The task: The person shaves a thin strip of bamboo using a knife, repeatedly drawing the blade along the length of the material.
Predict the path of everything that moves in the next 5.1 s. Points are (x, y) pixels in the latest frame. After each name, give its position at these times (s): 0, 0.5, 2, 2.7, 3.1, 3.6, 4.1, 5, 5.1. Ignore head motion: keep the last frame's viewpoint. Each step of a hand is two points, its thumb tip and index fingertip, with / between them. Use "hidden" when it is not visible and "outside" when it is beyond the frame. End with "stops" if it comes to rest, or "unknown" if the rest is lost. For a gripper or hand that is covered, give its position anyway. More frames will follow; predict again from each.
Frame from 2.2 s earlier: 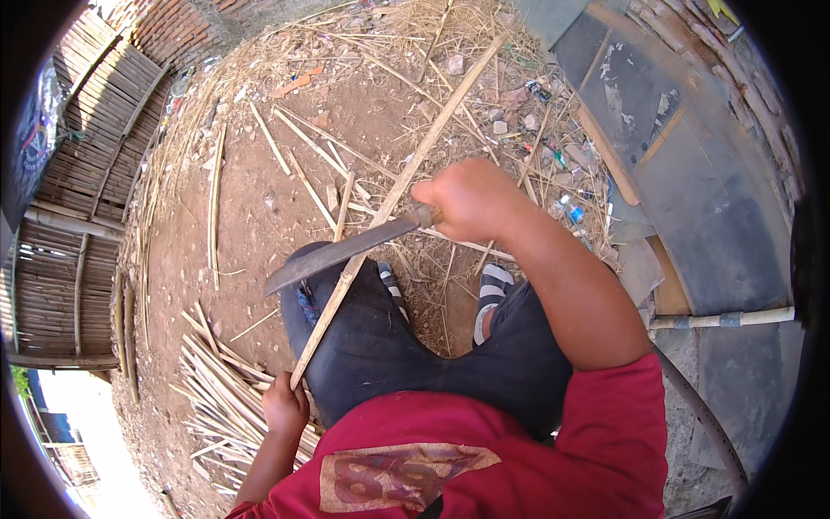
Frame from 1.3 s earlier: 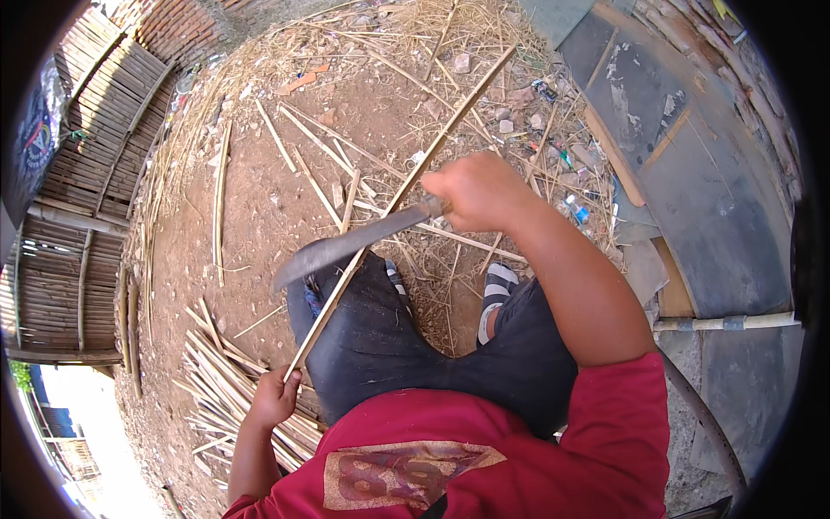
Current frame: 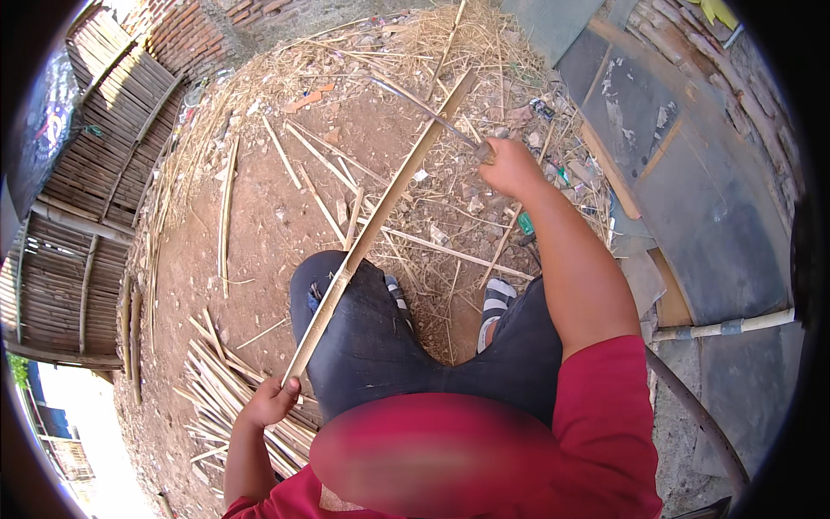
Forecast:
long machete knife: (434, 115) (376, 198) (399, 145) (379, 183) (383, 199) (353, 188) (358, 224) (369, 214) (414, 134)
long wide bamboo strip: (377, 219) (380, 214) (374, 212) (371, 217) (376, 223) (371, 208) (375, 204) (365, 227) (363, 231)
left hand: (297, 378)/(297, 398) (299, 377)/(282, 370) (315, 376)/(318, 384) (315, 379)/(316, 391) (318, 375)/(320, 380) (314, 380)/(315, 383) (309, 384)/(309, 391) (303, 393)/(304, 399) (303, 393)/(303, 399)
right hand: (478, 165)/(476, 149) (452, 207)/(446, 194) (454, 199)/(451, 189) (445, 210)/(437, 200) (452, 214)/(445, 204) (442, 206)/(434, 196) (446, 201)/(445, 192) (451, 209)/(446, 199) (469, 185)/(466, 178)

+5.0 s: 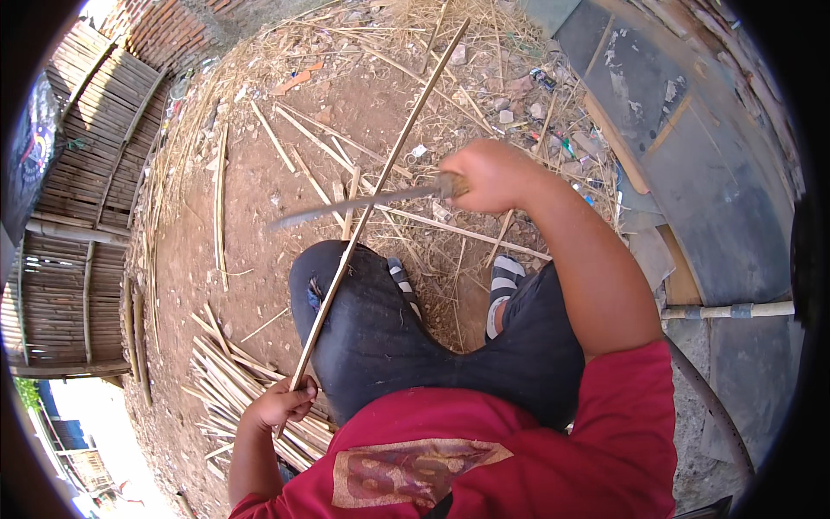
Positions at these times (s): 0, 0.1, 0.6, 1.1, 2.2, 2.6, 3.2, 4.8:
long machete knife: (371, 200) (417, 111) (415, 124) (359, 203) (411, 116) (412, 125) (428, 138) (402, 158)
long wide bamboo strip: (367, 213) (365, 217) (390, 211) (377, 190) (370, 215) (371, 222) (373, 218) (368, 228)
left hand: (311, 391)/(313, 397) (311, 391)/(312, 396) (314, 376)/(315, 377) (307, 375)/(305, 377) (282, 384)/(278, 380) (274, 390)/(272, 382) (283, 398)/(276, 383) (272, 401)/(265, 384)
right hand: (460, 191)/(454, 181) (479, 165)/(474, 158) (479, 169)/(474, 156) (464, 184)/(458, 164) (494, 141)/(493, 128) (504, 139)/(502, 124) (518, 150)/(512, 131) (495, 167)/(486, 155)

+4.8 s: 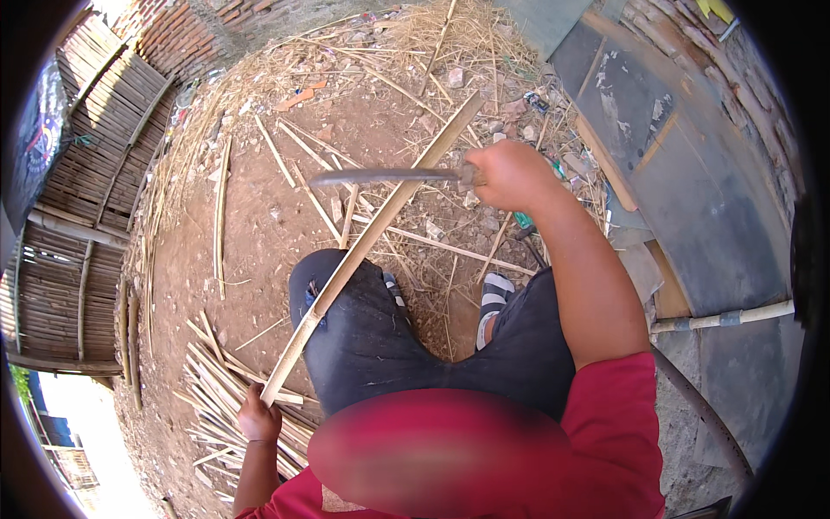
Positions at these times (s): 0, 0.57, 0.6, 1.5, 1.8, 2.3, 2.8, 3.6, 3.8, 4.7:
long machete knife: (399, 174) (356, 198) (366, 175) (348, 191) (369, 151) (409, 108) (526, 91) (469, 132) (490, 170) (496, 164)
long wide bamboo strip: (366, 241) (390, 137) (394, 134) (415, 117) (427, 124) (355, 165) (207, 355) hidden hidden hidden
short flat bamboo strip: (346, 232) (346, 232) (346, 232) (346, 232) (346, 232) (346, 232) (346, 232) (346, 232) (332, 235) (306, 247)
left hand: (265, 404)/(260, 387) (315, 298)/(304, 288) (321, 289)/(309, 283) (362, 275)/(355, 276) (363, 287)/(358, 288) (316, 323)/(321, 324) (255, 397)/(258, 402) (335, 280)/(331, 278) (357, 260)/(345, 252) (381, 210)/(372, 201)
right hand: (487, 184)/(479, 173) (462, 185)/(464, 174) (468, 180)/(471, 168) (449, 186)/(446, 172) (467, 167)/(467, 154) (483, 153)/(481, 142) (529, 140)/(535, 143) (511, 174)/(519, 170) (529, 198)/(537, 192) (536, 199)/(542, 195)

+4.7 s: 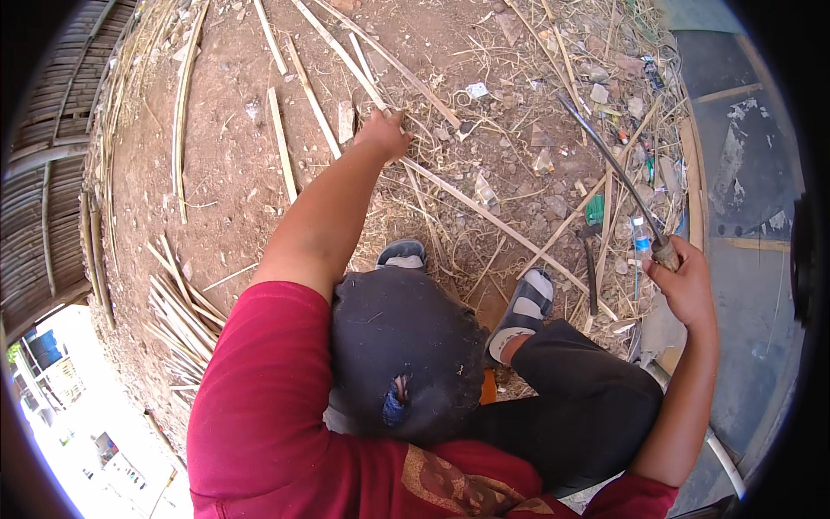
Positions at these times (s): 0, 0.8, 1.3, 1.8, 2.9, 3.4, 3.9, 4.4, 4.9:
long machete knife: (620, 173) (632, 148) (613, 145) (498, 129) (487, 124) (498, 129) (514, 147) (487, 127) (522, 154)
long thin bamboo strip: (353, 65) (272, 104) (385, 468) (529, 163) (490, 117) (469, 104) (494, 107) (460, 86) (490, 92)
left hand: (409, 133)/(397, 114) (300, 203)/(300, 178) (156, 369)/(161, 335) unknown
right hand: (651, 266)/(657, 259) (655, 258)/(660, 249) (629, 302)/(639, 245) (501, 243)/(521, 225) (487, 236)/(509, 210) (488, 237)/(510, 211) (506, 233)/(523, 212) (490, 231)/(509, 210) (514, 227)/(525, 216)

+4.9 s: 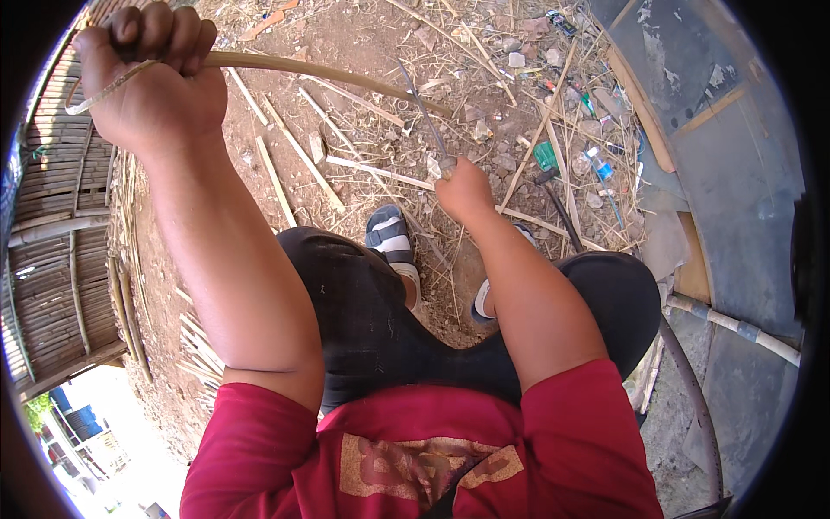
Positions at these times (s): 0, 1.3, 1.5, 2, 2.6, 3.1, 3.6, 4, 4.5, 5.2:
long machete knife: (427, 117) (414, 109) (417, 111) (379, 112) (401, 116) (383, 116) (440, 148) (424, 130) (411, 109) (403, 106)
long thin bamboo strip: (324, 71) (314, 82) (312, 83) (313, 87) (319, 84) (326, 84) (326, 88) (329, 87) stops
right hand: (442, 175)/(453, 166) (429, 176)/(440, 165) (424, 177)/(436, 167) (403, 181)/(415, 167) (417, 185)/(430, 173) (407, 184)/(419, 173) (426, 197)/(438, 189) (423, 186)/(433, 177) (431, 172)/(438, 158) (426, 173)/(436, 160)

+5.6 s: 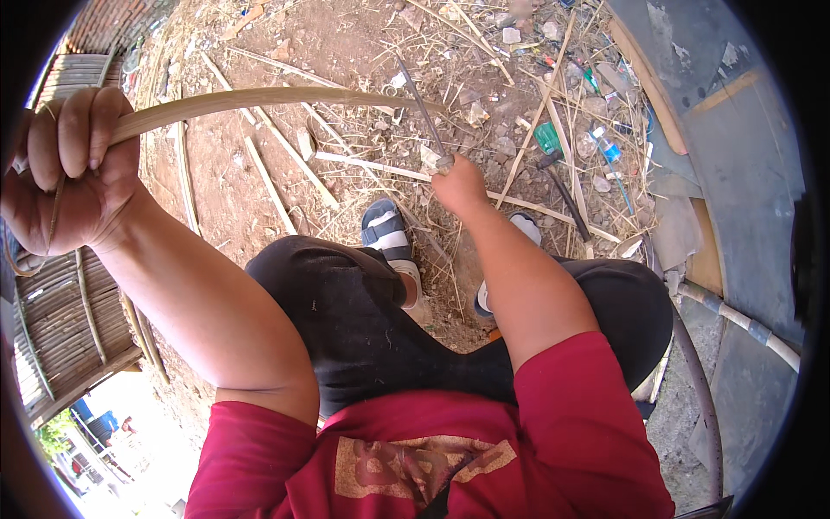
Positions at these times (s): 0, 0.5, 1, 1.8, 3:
long machete knife: (425, 114) (400, 98) (413, 112) (402, 103) (440, 126)
right hand: (431, 172)/(440, 160) (425, 167)/(435, 151) (427, 176)/(434, 162) (426, 169)/(435, 158) (453, 180)/(461, 166)

